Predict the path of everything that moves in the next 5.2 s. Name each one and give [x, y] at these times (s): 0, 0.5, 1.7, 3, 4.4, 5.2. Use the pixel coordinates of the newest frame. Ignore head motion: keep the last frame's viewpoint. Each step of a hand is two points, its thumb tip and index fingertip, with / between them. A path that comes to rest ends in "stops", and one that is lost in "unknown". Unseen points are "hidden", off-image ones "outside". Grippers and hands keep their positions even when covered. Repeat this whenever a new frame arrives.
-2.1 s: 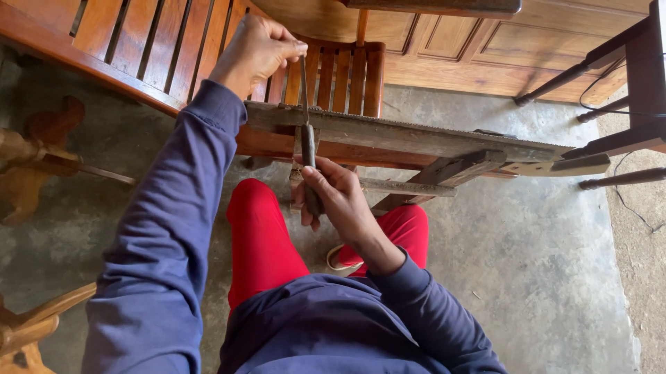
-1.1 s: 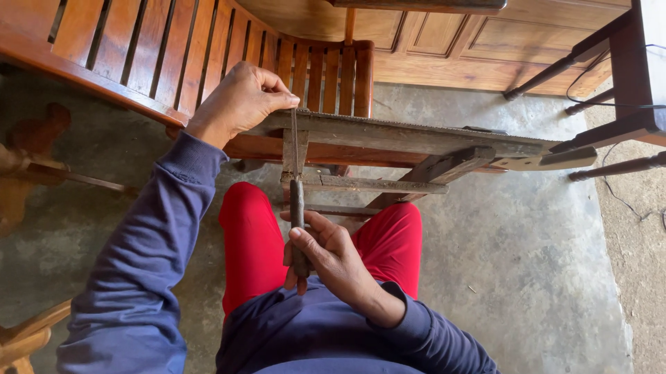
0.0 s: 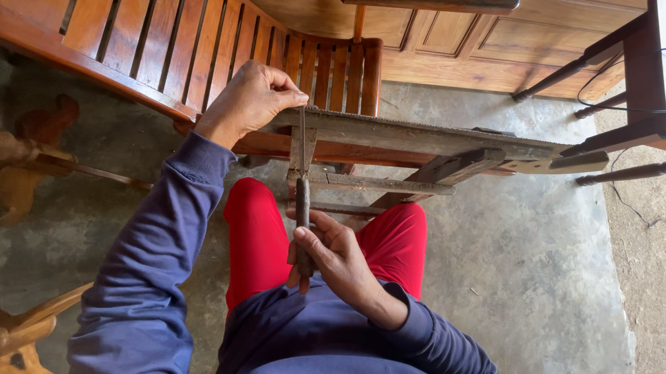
metal file with dark wooden handle: [303, 186] [302, 183] [303, 174] [320, 176] [318, 140] [321, 179]
left hand: [305, 98]/[302, 100] [306, 95]/[302, 100] [307, 86]/[303, 93] [315, 88]/[307, 94] [310, 54]/[307, 60] [315, 89]/[312, 93]
right hand: [302, 230]/[287, 214] [301, 225]/[286, 212] [303, 212]/[286, 203] [322, 217]/[307, 202] [319, 174]/[305, 165] [323, 218]/[310, 199]

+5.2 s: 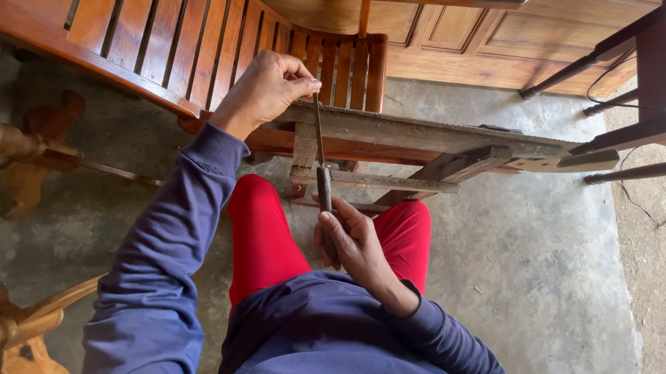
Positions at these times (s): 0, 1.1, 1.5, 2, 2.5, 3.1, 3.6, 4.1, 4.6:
metal file with dark wooden handle: [324, 175] [319, 130] [326, 180] [327, 183] [321, 139] [323, 176] [324, 179] [318, 172] [320, 153]
left hand: [318, 83]/[315, 88] [311, 33]/[309, 40] [316, 87]/[314, 86] [320, 93]/[316, 94] [313, 48]/[311, 53] [319, 80]/[317, 79] [321, 92]/[317, 94] [324, 89]/[317, 93] [319, 69]/[314, 76]
right hand: [325, 214]/[313, 195] [324, 167]/[310, 155] [329, 224]/[316, 204] [332, 223]/[316, 207] [324, 175]/[310, 164] [325, 219]/[314, 198] [327, 221]/[312, 205] [315, 212]/[296, 201] [317, 186]/[301, 180]

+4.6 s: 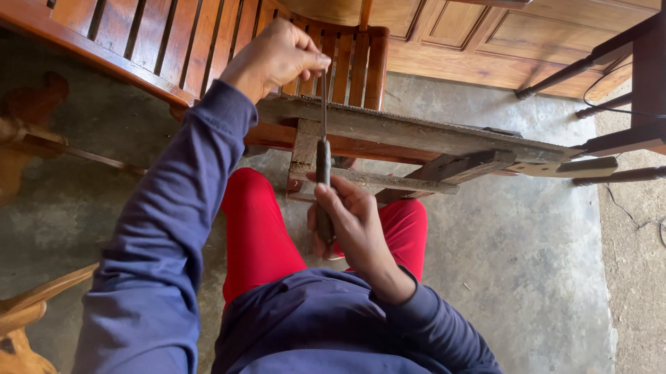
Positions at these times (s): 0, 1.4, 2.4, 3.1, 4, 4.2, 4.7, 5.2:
metal file with dark wooden handle: [324, 151] [326, 140] [324, 168] [323, 167] [319, 167] [317, 169] [320, 173] [320, 129]
left hand: [325, 62]/[319, 69] [323, 53]/[317, 61] [321, 73]/[317, 80] [323, 74]/[319, 79] [321, 71]/[318, 76] [322, 75]/[317, 80] [323, 81]/[318, 85] [321, 38]/[317, 42]
right hand: [322, 187]/[304, 179] [329, 177]/[311, 169] [325, 212]/[311, 195] [323, 207]/[307, 194] [318, 211]/[304, 197] [315, 215]/[304, 202] [318, 216]/[303, 201] [321, 163]/[306, 155]

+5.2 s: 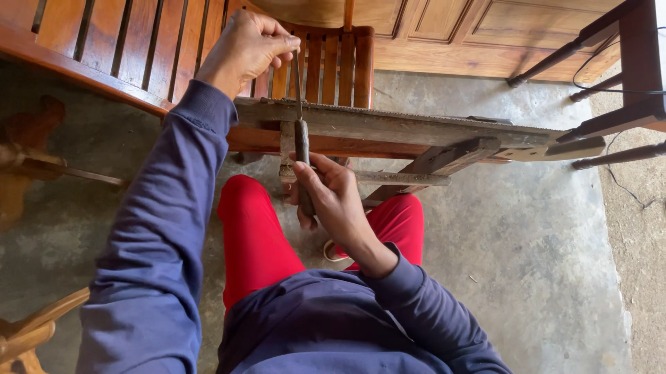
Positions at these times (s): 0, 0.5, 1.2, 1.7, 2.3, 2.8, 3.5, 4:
metal file with dark wooden handle: [302, 130] [303, 169] [303, 165] [299, 142] [295, 171] [296, 167] [300, 164] [300, 129]
left hand: [297, 41]/[293, 45] [294, 75]/[294, 77] [302, 73]/[298, 78] [297, 46]/[296, 50] [298, 80]/[295, 86] [300, 77]/[297, 81] [299, 74]/[294, 79] [287, 33]/[285, 40]
right hand: [303, 163]/[289, 156] [301, 214]/[290, 202] [302, 206]/[291, 204] [295, 182]/[285, 172] [293, 214]/[279, 205] [292, 208]/[281, 204] [297, 204]/[287, 205] [304, 165]/[289, 155]

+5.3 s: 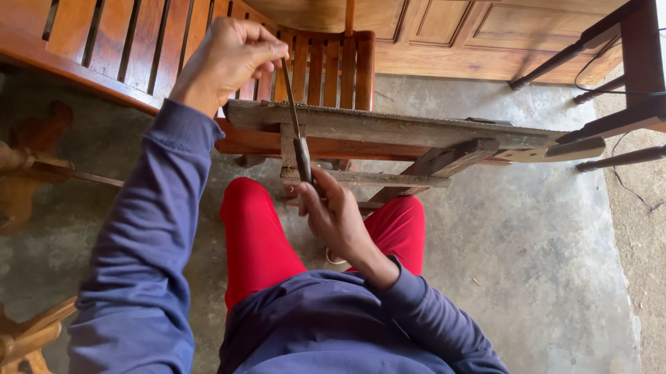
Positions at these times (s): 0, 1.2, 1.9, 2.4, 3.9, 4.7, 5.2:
metal file with dark wooden handle: [301, 145] [302, 139] [303, 173] [304, 164] [302, 165] [299, 174] [302, 179]
left hand: [283, 49]/[282, 53] [290, 51]/[288, 55] [296, 82]/[294, 87] [295, 77]/[295, 81] [302, 76]/[298, 80] [301, 80]/[299, 84] [302, 90]/[298, 92]
right hand: [303, 188]/[298, 166] [303, 174]/[292, 170] [305, 213]/[293, 203] [302, 203]/[291, 195] [299, 205]/[288, 194] [295, 217]/[285, 202] [302, 221]/[288, 205]

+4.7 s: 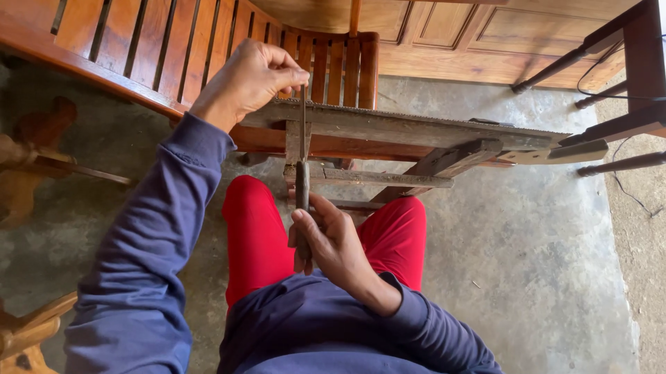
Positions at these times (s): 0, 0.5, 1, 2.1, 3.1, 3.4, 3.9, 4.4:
metal file with dark wooden handle: [302, 169] [305, 175] [305, 178] [321, 181] [318, 138] [316, 137] [321, 171] [323, 176]
left hand: [306, 76]/[303, 80] [306, 86]/[302, 89] [308, 88]/[303, 92] [316, 89]/[310, 91] [306, 54]/[302, 58] [302, 50]/[299, 54] [311, 82]/[306, 85] [314, 88]/[309, 92]
right hand: [298, 212]/[288, 197] [305, 216]/[291, 201] [306, 217]/[292, 202] [320, 223]/[311, 202] [321, 173]/[310, 163] [317, 175]/[312, 159] [322, 215]/[313, 194] [324, 216]/[314, 197]

